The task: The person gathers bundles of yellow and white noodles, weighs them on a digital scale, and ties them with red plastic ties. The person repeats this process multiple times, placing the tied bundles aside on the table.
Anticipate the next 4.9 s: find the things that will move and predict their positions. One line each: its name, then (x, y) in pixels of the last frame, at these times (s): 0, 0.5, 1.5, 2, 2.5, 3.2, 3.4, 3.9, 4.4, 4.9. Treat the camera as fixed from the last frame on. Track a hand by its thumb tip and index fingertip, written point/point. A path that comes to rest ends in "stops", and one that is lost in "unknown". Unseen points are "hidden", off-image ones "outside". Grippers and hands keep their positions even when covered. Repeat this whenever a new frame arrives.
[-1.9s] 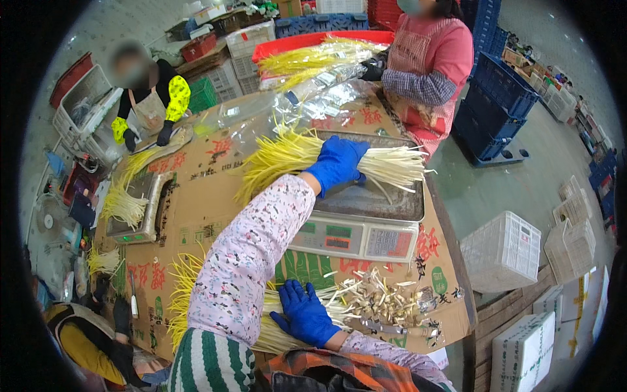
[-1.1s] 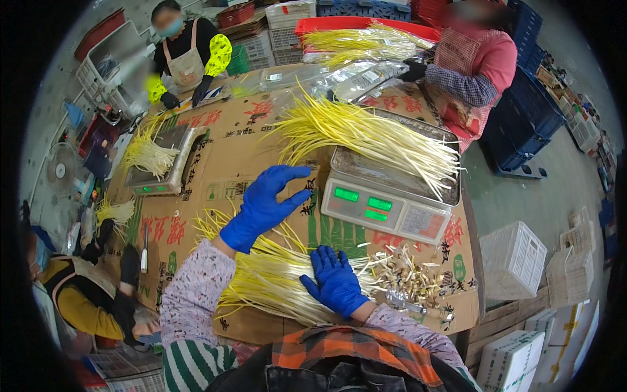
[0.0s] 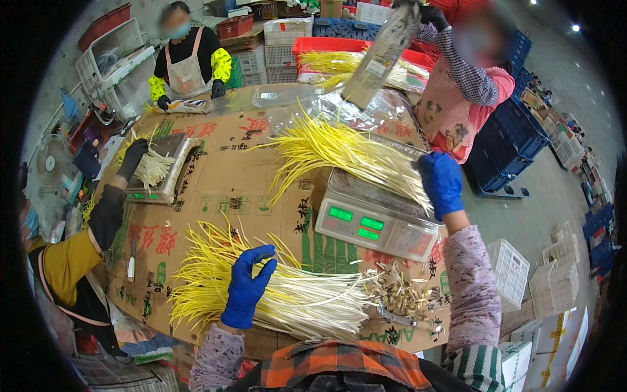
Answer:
single yellow and white stalk: hidden (378, 129) (290, 30) (191, 186) (294, 259) hidden hidden hidden hidden hidden
left hand: (274, 264)/(270, 250) (246, 282)/(242, 270) (230, 292)/(228, 283) (247, 300)/(243, 289) (265, 311)/(261, 298) (278, 307)/(274, 292) (291, 318)/(288, 297) (299, 313)/(298, 294) (274, 313)/(269, 293) (268, 322)/(262, 306)
right hand: (415, 165)/(422, 167) (445, 77)/(448, 76) outside (327, 181)/(337, 180) (372, 254)/(367, 248) (397, 275)/(389, 269) (405, 281)/(402, 273) (374, 264)/(371, 259) (445, 238)/(440, 236) (329, 287)/(330, 278)

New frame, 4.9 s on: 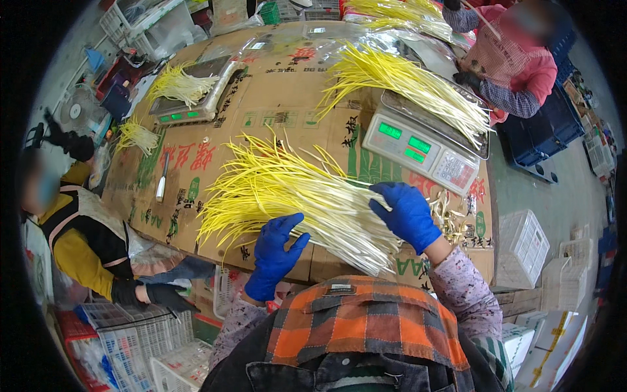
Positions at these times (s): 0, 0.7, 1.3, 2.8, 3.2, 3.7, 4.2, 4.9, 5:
bundle of yellow and white stalks: hidden hidden hidden (329, 202) (338, 181) (340, 178) (341, 182) (340, 174) (345, 180)
left hand: (304, 236)/(301, 218) (321, 228)/(325, 225) (354, 230)/(349, 184) (343, 235)/(352, 202) (353, 206)/(352, 175) (350, 205)/(359, 172) (355, 198)/(360, 170) (353, 198)/(357, 169) (353, 200)/(355, 169)
right hand: (373, 201)/(375, 192) (424, 227)/(424, 220) (424, 232)/(424, 226) (423, 236)/(422, 230) (429, 236)/(430, 228) (361, 199)/(354, 192) (374, 202)/(373, 196) (367, 189)/(360, 182) (366, 189)/(358, 182)

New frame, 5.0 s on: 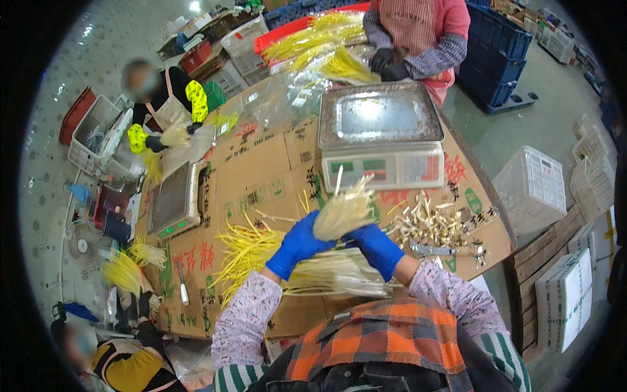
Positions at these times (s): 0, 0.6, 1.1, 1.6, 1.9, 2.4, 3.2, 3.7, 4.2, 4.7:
bundle of yellow and white stalks: (323, 230) (318, 223) (264, 213) (277, 216) (274, 220) (195, 205) (306, 92) (354, 117) (341, 114) (341, 114)
left hand: (338, 244)/(330, 215) (329, 234)/(325, 212) (280, 210)/(268, 190) (296, 213)/(279, 189) (289, 215)/(268, 195) (196, 185)/(182, 170) (345, 95)/(352, 73) (394, 136)/(400, 95) (345, 143)/(342, 114) (304, 220)/(297, 200)
right hand: (345, 230)/(336, 226) (320, 278)/(323, 240) (330, 288)/(319, 250) (302, 225)/(313, 198) (309, 283)/(305, 245) (321, 287)/(308, 258) (316, 287)/(304, 261) (314, 288)/(302, 270) (321, 288)/(307, 263) (319, 271)/(311, 243)

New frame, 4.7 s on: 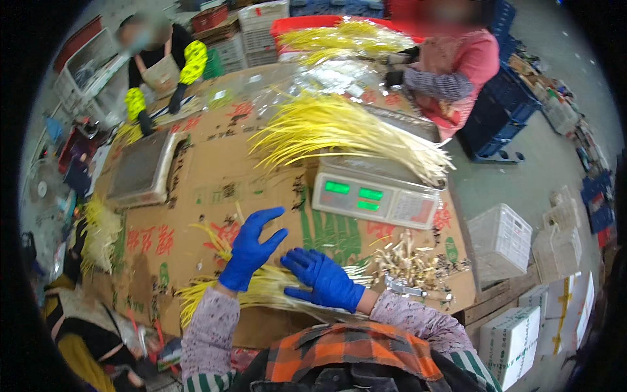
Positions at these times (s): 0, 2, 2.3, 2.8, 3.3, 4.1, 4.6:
few yellow and white stalks: hidden (340, 109) (326, 90) (303, 5) (223, 138) hidden hidden
left hand: (284, 234)/(280, 211) (279, 268)/(272, 247) (280, 269)/(272, 249) (278, 270)/(269, 251) (295, 300)/(286, 280) (251, 213)/(228, 202) (287, 259)/(286, 254)
right hand: (289, 290)/(285, 259) (391, 130)/(396, 126) (392, 78)/(393, 80) (395, 29)/(383, 27) (314, 198)/(308, 192) (350, 276)/(348, 263) (327, 253)/(331, 249)

